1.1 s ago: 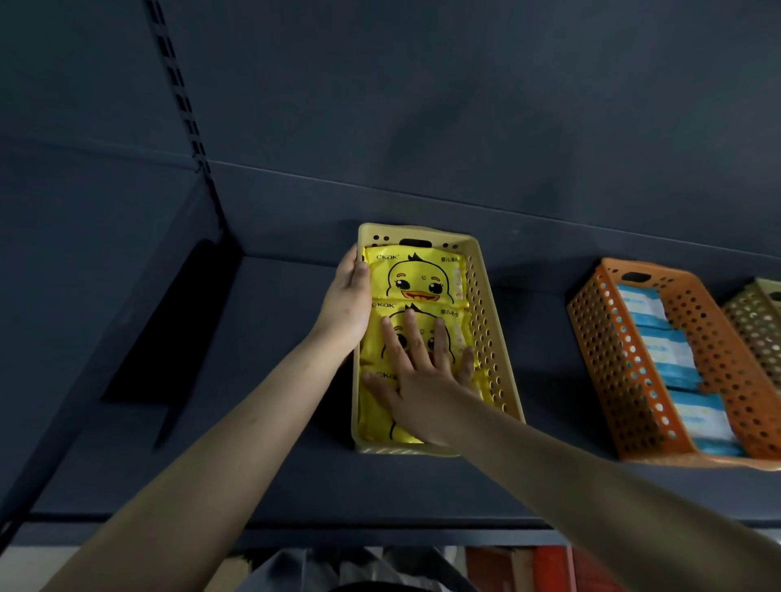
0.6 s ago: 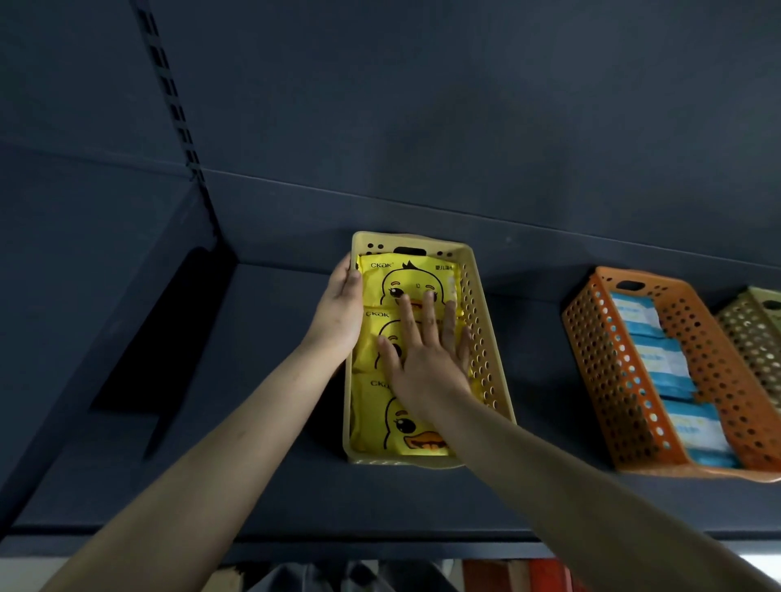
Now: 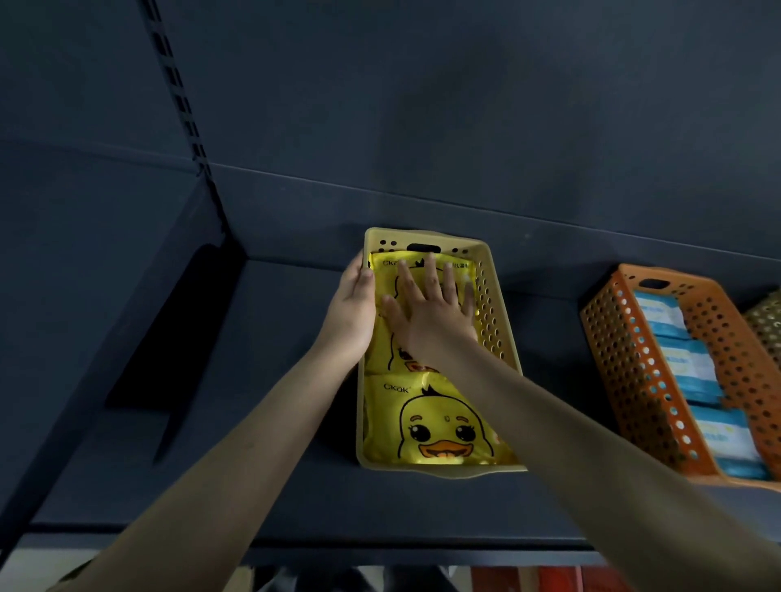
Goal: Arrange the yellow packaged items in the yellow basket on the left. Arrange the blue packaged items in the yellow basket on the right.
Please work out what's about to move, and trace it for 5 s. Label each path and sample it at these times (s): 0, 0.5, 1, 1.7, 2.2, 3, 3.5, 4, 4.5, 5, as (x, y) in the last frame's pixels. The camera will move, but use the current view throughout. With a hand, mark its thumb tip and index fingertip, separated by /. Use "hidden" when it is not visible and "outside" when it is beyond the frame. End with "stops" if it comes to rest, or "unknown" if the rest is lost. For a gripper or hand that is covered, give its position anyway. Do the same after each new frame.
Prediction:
left hand: (367, 265)/(364, 246) (391, 257)/(379, 233) (676, 269)/(667, 256) outside outside outside stops
right hand: (387, 297)/(404, 258) (465, 270)/(474, 237) outside outside outside outside outside outside outside outside

